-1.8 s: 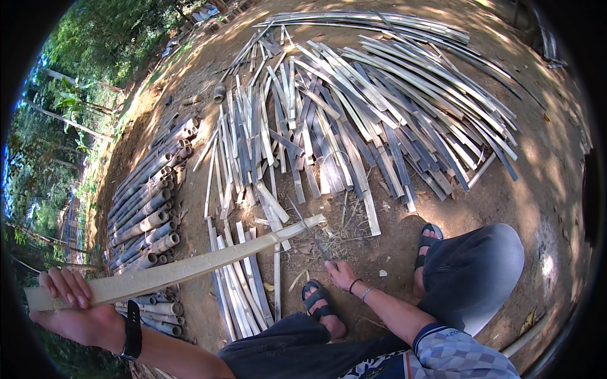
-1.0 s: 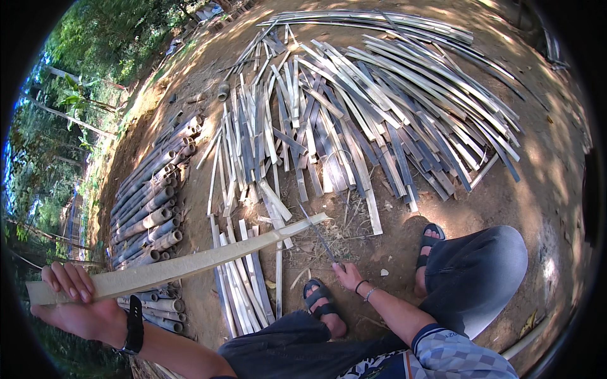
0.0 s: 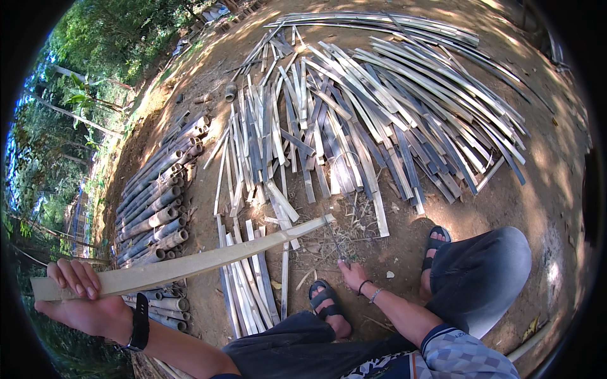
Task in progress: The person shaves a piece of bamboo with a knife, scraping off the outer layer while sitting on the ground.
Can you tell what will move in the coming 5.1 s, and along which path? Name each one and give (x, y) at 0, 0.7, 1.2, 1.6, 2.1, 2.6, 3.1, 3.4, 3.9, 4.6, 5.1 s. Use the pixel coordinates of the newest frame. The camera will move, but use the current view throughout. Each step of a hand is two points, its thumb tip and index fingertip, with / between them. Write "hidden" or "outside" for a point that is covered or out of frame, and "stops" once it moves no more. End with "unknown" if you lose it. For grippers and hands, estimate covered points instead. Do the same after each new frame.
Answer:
split bamboo strip: (199, 262) (198, 297) (227, 305) (241, 303) (251, 307) (273, 317) (266, 314) (272, 311) (275, 316) (264, 308) (257, 301)
long knife: (337, 243) (275, 250) (281, 252) (296, 239) (291, 249) (299, 262) (286, 272) (293, 267) (306, 255) (306, 253) (283, 266)
right hand: (338, 260)/(344, 277) (308, 288)/(317, 300) (317, 288)/(325, 300) (322, 279)/(329, 296) (321, 283)/(330, 298) (344, 291)/(358, 299) (336, 301)/(346, 304) (339, 295)/(344, 302) (340, 283)/(351, 293) (335, 289)/(346, 295) (321, 307)/(329, 307)

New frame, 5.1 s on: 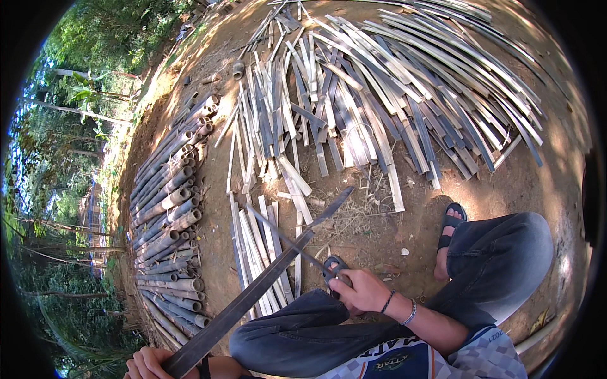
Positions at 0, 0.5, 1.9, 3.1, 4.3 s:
split bamboo strip: (263, 282) (267, 276) (263, 275) (259, 277) (231, 296)
long knife: (292, 244) (307, 230) (267, 263) (278, 257) (276, 258)
right hand: (331, 287)/(340, 286) (338, 273)/(346, 281) (324, 297)/(337, 296) (330, 293)/(343, 293) (331, 282)/(340, 283)

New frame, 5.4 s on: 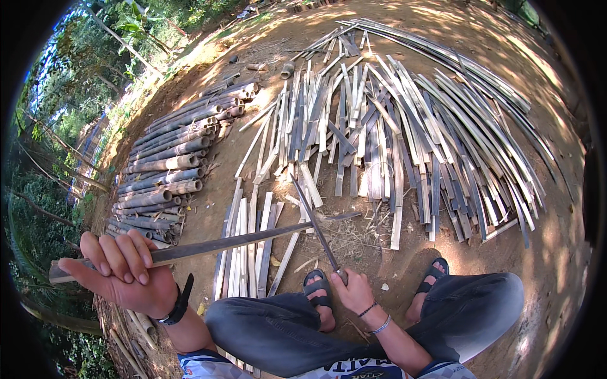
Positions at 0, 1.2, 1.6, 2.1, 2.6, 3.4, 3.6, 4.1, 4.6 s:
split bamboo strip: (218, 245) (154, 204) (150, 213) (155, 213) (152, 204) (277, 267) (281, 262) (278, 261) (273, 259)
long knife: (317, 228) (329, 198) (338, 217) (340, 197) (363, 227) (305, 245) (293, 253) (334, 234) (300, 241)
left hand: (66, 265)/(105, 268) (71, 149)/(119, 173) (64, 155)/(116, 178) (67, 152)/(122, 176) (66, 151)/(119, 175) (112, 377)/(139, 357) (112, 372)/(139, 356) (106, 364)/(135, 352) (86, 339)/(124, 338)
right hand: (330, 275)/(337, 279) (346, 265)/(350, 274) (350, 262)/(355, 273) (354, 256)/(359, 267) (368, 264)/(373, 276) (324, 297)/(333, 288) (328, 288)/(333, 290) (338, 273)/(338, 278) (329, 279)/(329, 284)

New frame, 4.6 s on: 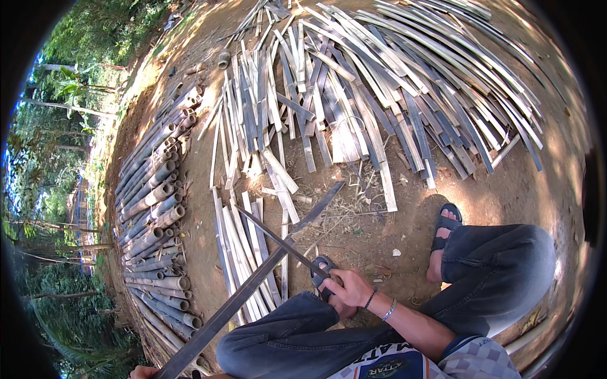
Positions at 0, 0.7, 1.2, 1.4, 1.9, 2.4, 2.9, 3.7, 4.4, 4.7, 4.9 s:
split bamboo strip: (249, 286) (249, 283) (245, 277) (245, 277) (243, 278) (249, 281) (245, 268) (228, 303) (240, 292) (244, 292) (245, 292)
long knife: (283, 244) (281, 243) (294, 227) (302, 221) (294, 226) (333, 207) (342, 207) (263, 259) (247, 273) (276, 248) (247, 272)
right hand: (326, 275)/(331, 276) (326, 275)/(331, 278) (323, 267)/(330, 275) (325, 260)/(331, 269) (327, 259)/(335, 266) (344, 239)/(351, 255) (351, 234)/(357, 251) (307, 301)/(323, 303) (303, 307)/(315, 303) (314, 291)/(321, 293) (306, 305)/(319, 302)

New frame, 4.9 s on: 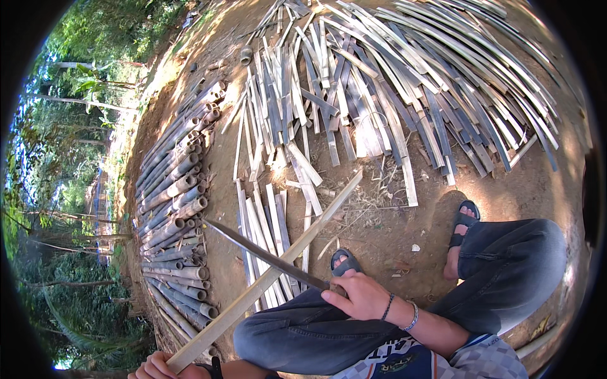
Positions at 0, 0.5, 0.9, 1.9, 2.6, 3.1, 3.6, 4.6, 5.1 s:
long knife: (270, 259) (310, 225) (299, 236) (304, 232) (282, 258) (272, 266) (286, 256) (302, 236) (297, 235)
right hand: (326, 293)/(338, 292) (345, 268)/(353, 279) (341, 278)/(353, 288) (344, 278)/(356, 290) (332, 298)/(345, 305) (327, 306)/(340, 307) (334, 288)/(345, 296) (335, 278)/(344, 285) (336, 273)/(340, 273)

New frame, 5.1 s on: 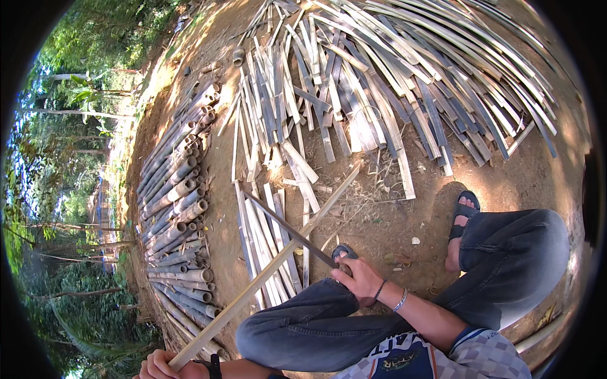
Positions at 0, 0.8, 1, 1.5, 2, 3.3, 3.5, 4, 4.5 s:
split bamboo strip: (268, 271) (270, 274) (268, 274) (268, 271) (266, 267) (260, 263) stops
long knife: (293, 233) (307, 222) (305, 228) (310, 216) (310, 215) (317, 212) (304, 224) (324, 209) (320, 213)
left hand: outside outside outside outside outside outside/(143, 370) outside/(142, 368) stops
right hand: (334, 270)/(339, 269) (338, 261)/(345, 268) (338, 264)/(345, 269) (340, 255)/(348, 265) (339, 256)/(348, 267) (342, 247)/(349, 261) (339, 254)/(345, 263) (347, 242)/(352, 252) (346, 247)/(350, 256)

